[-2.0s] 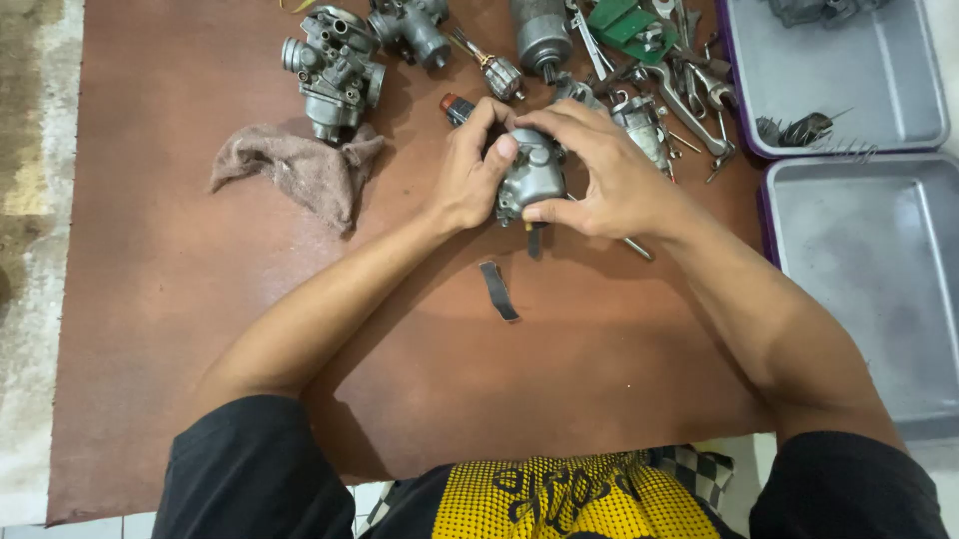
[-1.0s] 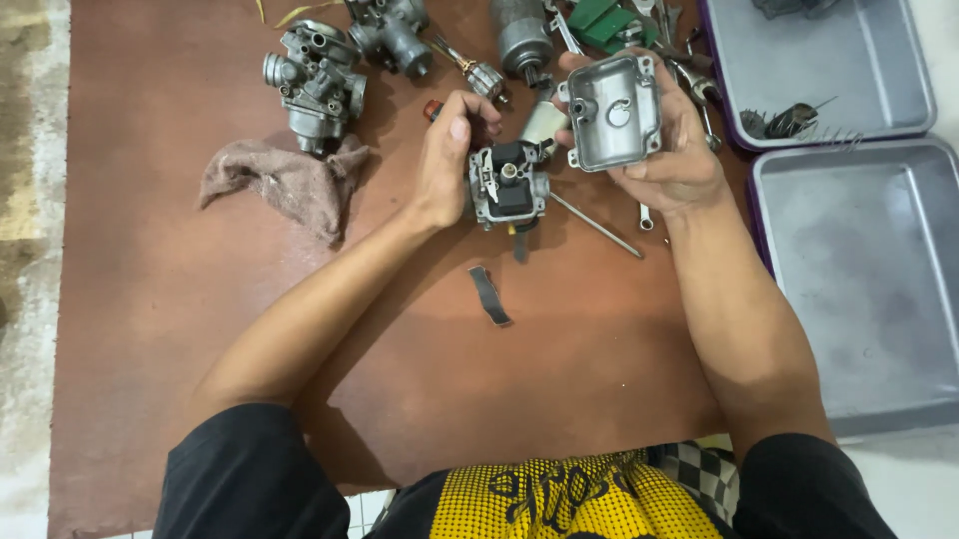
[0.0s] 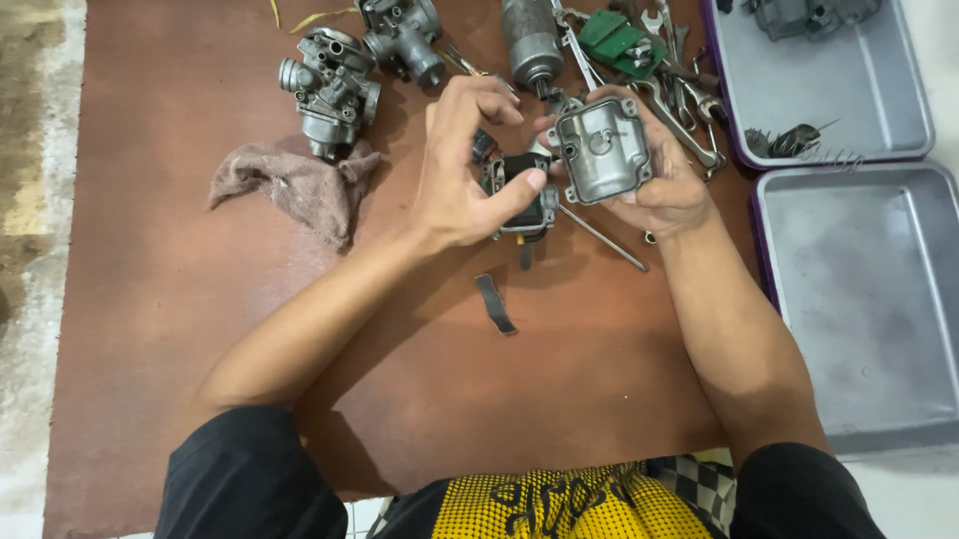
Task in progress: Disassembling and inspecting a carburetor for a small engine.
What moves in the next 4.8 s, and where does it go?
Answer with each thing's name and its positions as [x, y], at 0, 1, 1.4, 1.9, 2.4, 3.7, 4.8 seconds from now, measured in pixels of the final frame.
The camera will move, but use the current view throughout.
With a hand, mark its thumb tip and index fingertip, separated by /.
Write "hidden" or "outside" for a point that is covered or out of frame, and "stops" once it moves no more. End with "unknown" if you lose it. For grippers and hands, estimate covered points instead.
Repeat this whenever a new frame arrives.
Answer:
metal carburetor float bowl: [602, 148] [583, 142] [587, 144] [595, 150] [594, 153] [571, 124] [591, 133]
left hand: [539, 177]/[514, 122] [561, 167]/[544, 114] [562, 172]/[547, 132] [566, 184]/[551, 149] [570, 185]/[552, 150] [535, 139]/[529, 103] [518, 137]/[546, 135]
right hand: [635, 203]/[594, 93] [624, 116]/[581, 83] [622, 115]/[602, 98] [579, 135]/[593, 116] [645, 107]/[596, 111] [574, 183]/[575, 74] [546, 164]/[586, 91]

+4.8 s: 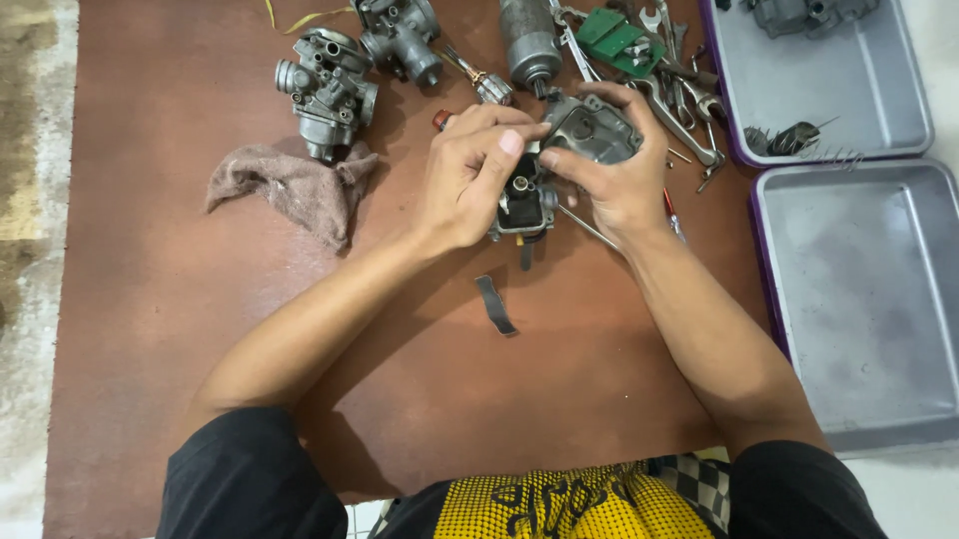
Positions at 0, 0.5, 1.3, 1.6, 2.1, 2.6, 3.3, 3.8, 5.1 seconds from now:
metal carburetor float bowl: [590, 133] [592, 117] [588, 115] [593, 130] [594, 140] [596, 138] [596, 54] [590, 31] [655, 29]
left hand: [518, 138]/[546, 135] [539, 162]/[548, 98] [548, 161]/[539, 109] [558, 173]/[549, 120] [557, 184]/[550, 141] [557, 184]/[550, 154] [547, 102]/[539, 47] [539, 69]/[539, 15] [598, 68]/[610, 11]
right hand: [545, 165]/[585, 91] [580, 167]/[598, 56] [639, 97]/[614, 62] [638, 94]/[621, 83] [589, 113]/[612, 101] [553, 145]/[601, 111] [597, 124]/[600, 1] [640, 19]/outside [653, 93]/outside

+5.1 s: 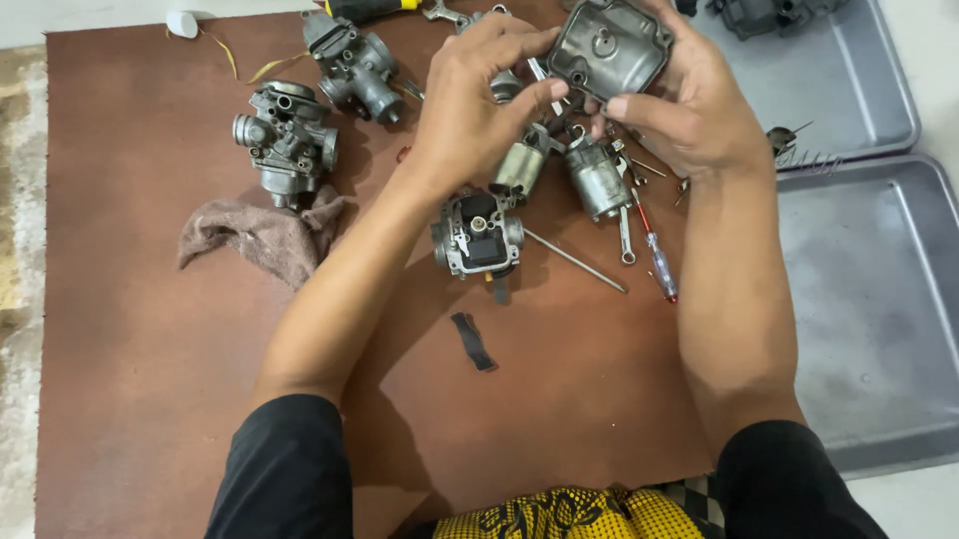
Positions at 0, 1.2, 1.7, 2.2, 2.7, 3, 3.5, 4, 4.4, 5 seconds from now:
metal carburetor float bowl: [608, 49] [620, 56] [620, 60] [615, 54] [628, 68] [618, 62] [596, 46] [582, 31] [533, 34] [505, 15]
left hand: [555, 93]/[559, 37] [577, 115]/[568, 76] [572, 107]/[568, 56] [566, 98]/[563, 47] [578, 119]/[576, 80] [571, 109]/[567, 63] [558, 89]/[550, 15] [582, 149]/outside [563, 76]/outside [543, 59]/outside
right hand: [615, 113]/outside [577, 75]/[607, 22] [605, 114]/[614, 10] [667, 32]/[619, 2] [587, 57]/[606, 30] [577, 103]/[601, 17] [622, 65]/outside [557, 123]/outside [541, 147]/outside [558, 230]/[562, 213]

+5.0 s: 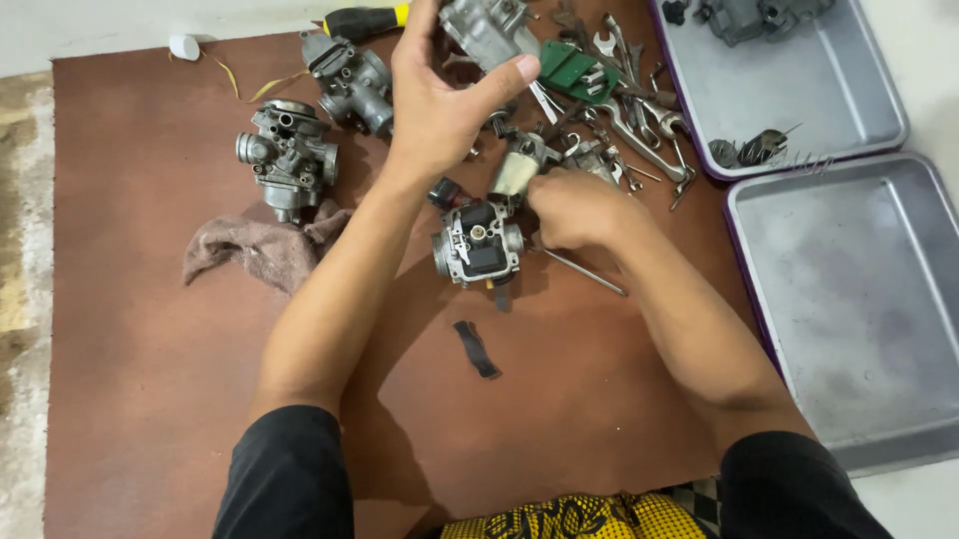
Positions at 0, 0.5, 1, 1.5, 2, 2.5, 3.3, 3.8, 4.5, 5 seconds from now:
metal carburetor float bowl: [489, 30] [497, 36] [497, 60] [498, 73] [504, 78] [503, 78] [502, 85] [536, 118] [520, 118] [432, 63]
long screwdriver with red and black handle: [536, 246] [533, 219] [648, 91] [794, 4] [761, 14] [761, 16] [761, 16] [743, 12] [750, 18] [732, 38]
left hand: [528, 71]/outside [539, 80]/outside [547, 102]/outside [532, 108]/[503, 35] [535, 113]/[512, 43] [535, 114]/[508, 43] [533, 126]/[518, 55] [556, 151]/[554, 110] [540, 153]/[532, 118] [457, 93]/[438, 34]
right hand: [553, 237]/[557, 221] [552, 226]/[563, 225] [643, 79]/[643, 59] outside [707, 17]/outside [707, 14]/outside [684, 45]/outside outside outside [803, 31]/outside

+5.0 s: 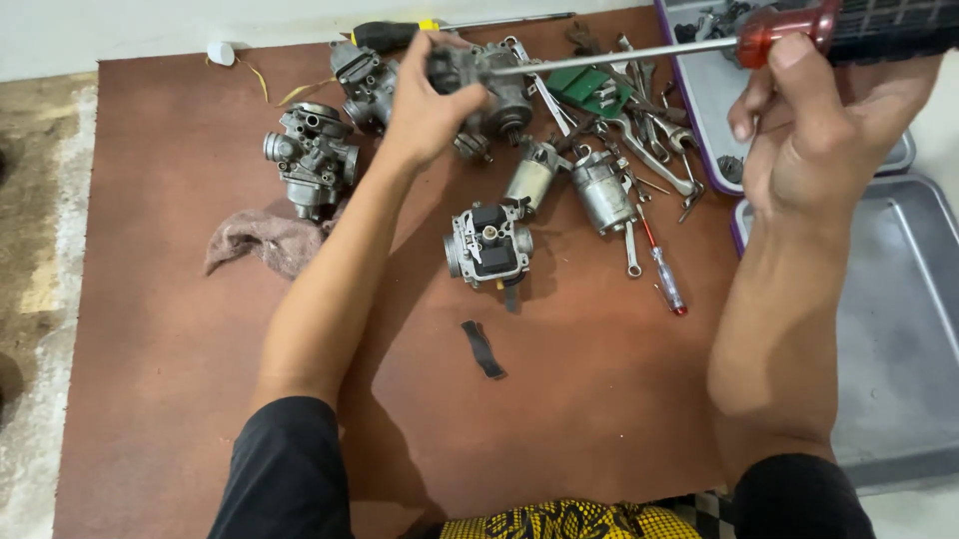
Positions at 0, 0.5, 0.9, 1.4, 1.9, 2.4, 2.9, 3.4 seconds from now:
metal carburetor float bowl: [458, 72] [375, 38] [376, 45] [374, 50] [370, 42] [408, 61] [407, 72] [400, 62]
long screwdriver with red and black handle: [727, 43] [640, 73] [630, 72] [623, 95] [617, 85] [656, 102] [634, 118] [639, 115]
left hand: [480, 100]/[466, 46] [409, 50]/outside [407, 53]/[372, 9] [405, 60]/[375, 3] [400, 57]/outside [431, 81]/[415, 26] [430, 94]/[415, 41] [423, 91]/[410, 36]
right hand: [792, 48]/outside [736, 129]/[731, 54] [768, 74]/[744, 62] [726, 97]/[703, 102] [681, 140]/[702, 76] [769, 92]/[808, 70] [706, 145]/[719, 122] [705, 150]/[721, 111]

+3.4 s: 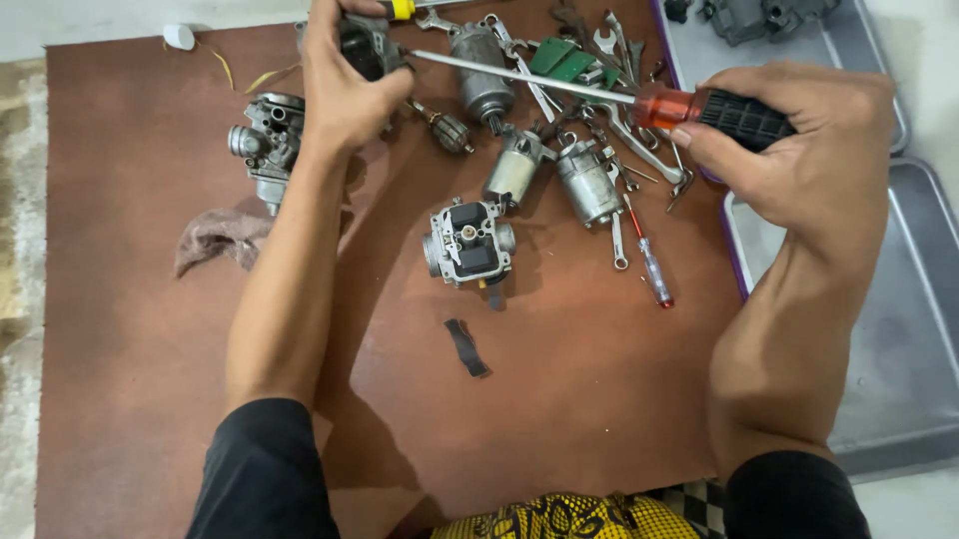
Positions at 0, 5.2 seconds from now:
metal carburetor float bowl: [369, 46] [350, 172]
left hand: [396, 77]/[376, 18] [341, 130]/[350, 125]

